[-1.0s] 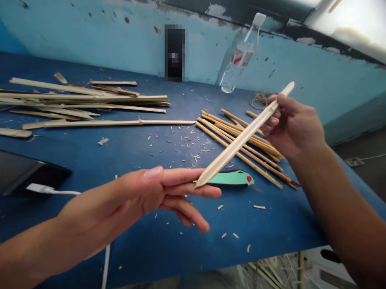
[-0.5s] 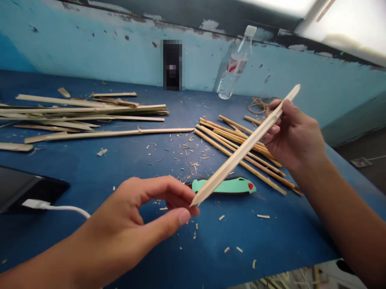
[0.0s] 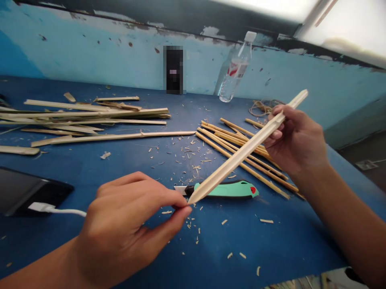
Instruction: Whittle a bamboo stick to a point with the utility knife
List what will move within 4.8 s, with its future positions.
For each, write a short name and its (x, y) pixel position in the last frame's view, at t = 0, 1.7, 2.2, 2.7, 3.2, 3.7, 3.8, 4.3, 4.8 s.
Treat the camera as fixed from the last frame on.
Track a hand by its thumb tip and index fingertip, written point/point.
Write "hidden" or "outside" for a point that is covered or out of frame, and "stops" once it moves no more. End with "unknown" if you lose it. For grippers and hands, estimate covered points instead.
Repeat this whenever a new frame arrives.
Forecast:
pointed flat bamboo stick: (250, 147) (344, 120) (368, 104) (369, 120) (271, 173) (260, 174) (260, 175) (265, 178) (267, 189)
right hand: (281, 109)/(280, 112) (247, 151)/(248, 157) (247, 150)/(247, 155) (256, 149)/(256, 154) (244, 171)/(243, 176) (252, 174)/(244, 173) (252, 178)/(244, 173) (259, 193)/(251, 181) (260, 217)/(253, 201)

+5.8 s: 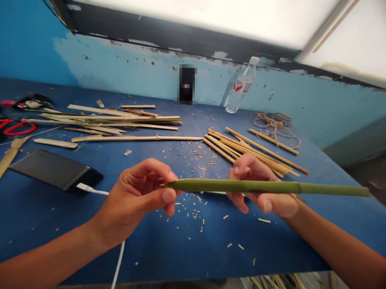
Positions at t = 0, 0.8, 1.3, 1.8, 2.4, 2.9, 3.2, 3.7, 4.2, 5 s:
pointed flat bamboo stick: (262, 187) (195, 225) hidden (174, 222) (175, 205) (172, 216) (172, 221) (173, 217) (171, 214) (170, 221)
green and black utility knife: (216, 193) (216, 193) (216, 193) (216, 188) (215, 206) (211, 208) (210, 211) (210, 208) (210, 205) (209, 213)
left hand: (179, 193)/(173, 185) (146, 184)/(171, 175) unknown
right hand: (264, 208)/(240, 176) (212, 272)/(203, 265) unknown

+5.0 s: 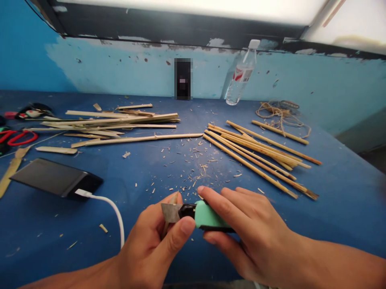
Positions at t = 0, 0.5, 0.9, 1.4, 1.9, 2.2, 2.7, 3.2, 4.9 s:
pointed flat bamboo stick: (166, 227) (168, 217) (166, 226) (166, 229) (167, 233) (167, 233) (169, 225) (167, 229) (174, 215)
left hand: (192, 219)/(185, 236) (191, 197)/(179, 217) (194, 214)/(182, 227) (200, 215)/(181, 236) (192, 226)/(189, 233) (197, 221)/(185, 240) (195, 216)/(194, 228) (193, 221)/(172, 242) (180, 222)/(190, 226)
right hand: (209, 237)/(199, 194) (205, 217)/(197, 185) (209, 234)/(198, 195) (210, 237)/(199, 194) (213, 240)/(200, 197) (212, 240)/(198, 197) (209, 236)/(200, 194) (209, 204)/(205, 176) (212, 246)/(200, 201)

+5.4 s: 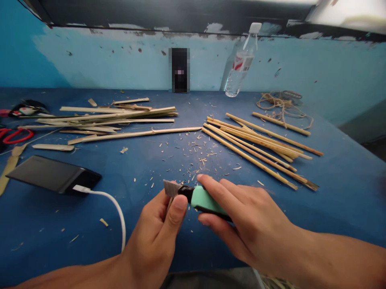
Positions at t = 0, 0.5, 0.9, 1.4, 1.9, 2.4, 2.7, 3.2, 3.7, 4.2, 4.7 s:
pointed flat bamboo stick: (169, 206) (173, 205) (171, 205) (169, 203) (169, 201) (166, 197) (170, 213) (167, 228) (176, 219) (173, 208) (175, 207)
green and black utility knife: (206, 201) (208, 198) (206, 198) (207, 198) (205, 197) (203, 184) (217, 162) (219, 176) (213, 204) (209, 202) (210, 203)
left hand: (184, 194)/(184, 210) (188, 193)/(190, 197) (185, 195)/(184, 207) (185, 190)/(183, 204) (186, 189)/(179, 210) (185, 176)/(175, 205) (180, 184)/(183, 209) (178, 194)/(192, 218) (187, 212)/(193, 224) (188, 205)/(190, 211) unknown
right hand: (204, 215)/(198, 180) (204, 213)/(196, 185) (204, 215)/(198, 182) (203, 215)/(195, 189) (204, 213)/(196, 183) (200, 193)/(200, 165) (211, 169)/(208, 159) (213, 192)/(205, 171) (211, 226)/(204, 196) (206, 220)/(200, 189) (208, 222)/(207, 207)

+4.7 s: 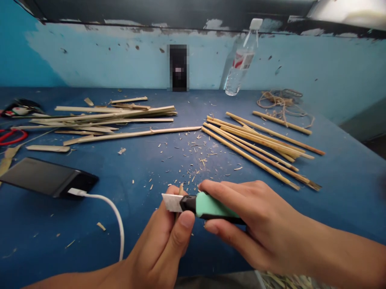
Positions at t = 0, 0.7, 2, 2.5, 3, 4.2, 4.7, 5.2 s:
pointed flat bamboo stick: (175, 211) (178, 209) (173, 220) (171, 231) hidden (176, 206) (169, 236) (176, 240)
green and black utility knife: (211, 206) (213, 191) (211, 207) (214, 209) (215, 211) (212, 201) (221, 171) (213, 175)
right hand: (209, 226)/(208, 210) (210, 205)/(206, 185) (208, 228)/(202, 191) (214, 232)/(204, 199) (214, 229)/(204, 201) (208, 214)/(203, 189) (215, 181)/(211, 167) (210, 186)/(204, 171)

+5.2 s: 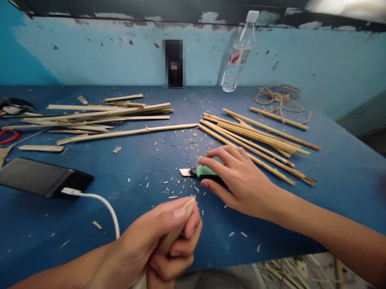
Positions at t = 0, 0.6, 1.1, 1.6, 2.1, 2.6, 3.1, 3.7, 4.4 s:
pointed flat bamboo stick: (169, 238) (187, 229) (170, 209) (156, 218) (156, 217) (149, 225) (151, 216) (153, 229) (160, 227)
green and black utility knife: (208, 173) (218, 173) (211, 166) (198, 200) (196, 201) (197, 205) (197, 203) (209, 162) (206, 165)
left hand: (192, 203)/(187, 234) (196, 214)/(194, 247) (195, 207)/(174, 223) (184, 200)/(179, 230) (183, 202)/(179, 228) (188, 183)/(192, 195) (182, 201)/(172, 224) (169, 187)/(176, 197) (175, 189)/(190, 179)
right hand: (205, 183)/(200, 169) (214, 188)/(212, 192) (211, 174)/(206, 162) (209, 215)/(198, 184) (206, 222)/(195, 186) (208, 227)/(196, 188) (202, 224)/(193, 188) (209, 167)/(208, 155) (205, 189)/(198, 173)

